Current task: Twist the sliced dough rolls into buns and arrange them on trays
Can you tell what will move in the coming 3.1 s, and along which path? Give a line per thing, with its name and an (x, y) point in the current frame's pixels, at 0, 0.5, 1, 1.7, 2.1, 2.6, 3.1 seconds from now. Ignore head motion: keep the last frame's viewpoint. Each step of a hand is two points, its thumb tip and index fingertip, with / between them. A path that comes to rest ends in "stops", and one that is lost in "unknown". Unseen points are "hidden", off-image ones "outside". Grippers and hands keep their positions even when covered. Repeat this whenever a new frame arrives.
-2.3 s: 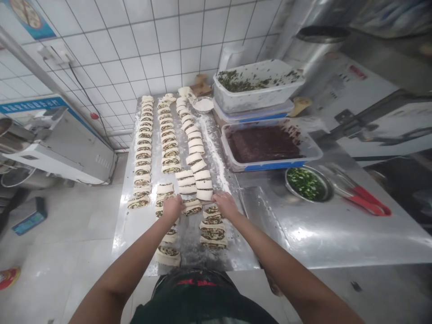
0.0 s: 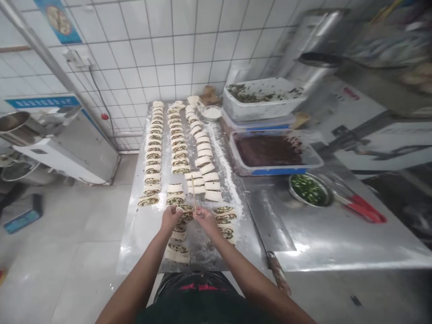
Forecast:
wooden chopstick: (194, 195) (204, 193) (236, 195) (228, 193) (223, 200) (221, 195) (220, 195)
sliced scallion dough roll: (185, 212) (176, 215) (154, 216) stops
left hand: (181, 210)/(177, 206) (175, 209)/(173, 206) (153, 206)/(144, 201) unknown
right hand: (193, 214)/(195, 216) (198, 216)/(199, 218) (231, 216)/(233, 220) (236, 203)/(234, 203) (241, 199)/(238, 204) (235, 195)/(234, 197) unknown

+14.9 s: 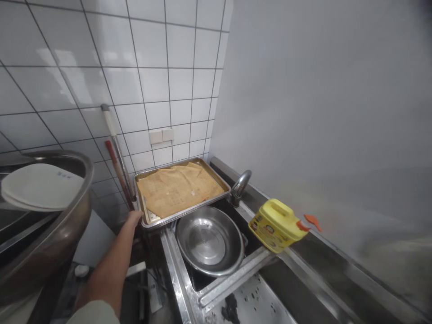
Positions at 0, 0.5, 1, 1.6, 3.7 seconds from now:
perforated metal tray: hidden (179, 183) (180, 182) (182, 321) hidden
tan tray liner sheet: hidden (178, 181) (179, 181) (181, 306) hidden

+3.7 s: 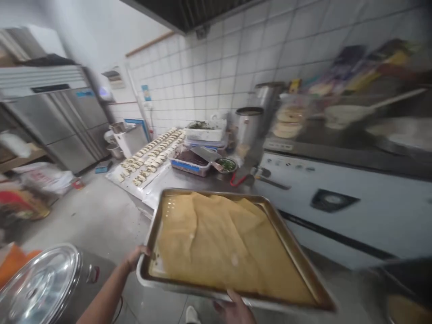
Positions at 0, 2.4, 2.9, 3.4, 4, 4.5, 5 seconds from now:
perforated metal tray: (226, 248) (198, 234) stops
tan tray liner sheet: (225, 248) (183, 198) (183, 197) (180, 190) (177, 183) (170, 141) (150, 155)
left hand: (151, 254)/(156, 256) (145, 201)/(146, 196) (161, 207)/(168, 195) (164, 205)/(169, 194) (172, 173)/(174, 174) (151, 136)/(149, 135) (139, 139)/(141, 138)

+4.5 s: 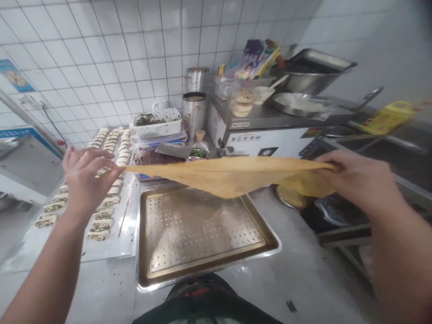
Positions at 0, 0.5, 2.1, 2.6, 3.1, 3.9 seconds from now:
tan tray liner sheet: (226, 175) (211, 216) (181, 202) (175, 214) stops
sliced scallion dough roll: (97, 237) (97, 237) (97, 237) (99, 230) (95, 226) (91, 196)
left hand: (124, 167)/(114, 166) (95, 183)/(91, 178) (142, 210)/(141, 202) (90, 225)/(91, 226) (88, 230)/(92, 227) (83, 197)/(91, 195)
right hand: (310, 164)/(315, 164) (363, 161)/(371, 153) unknown

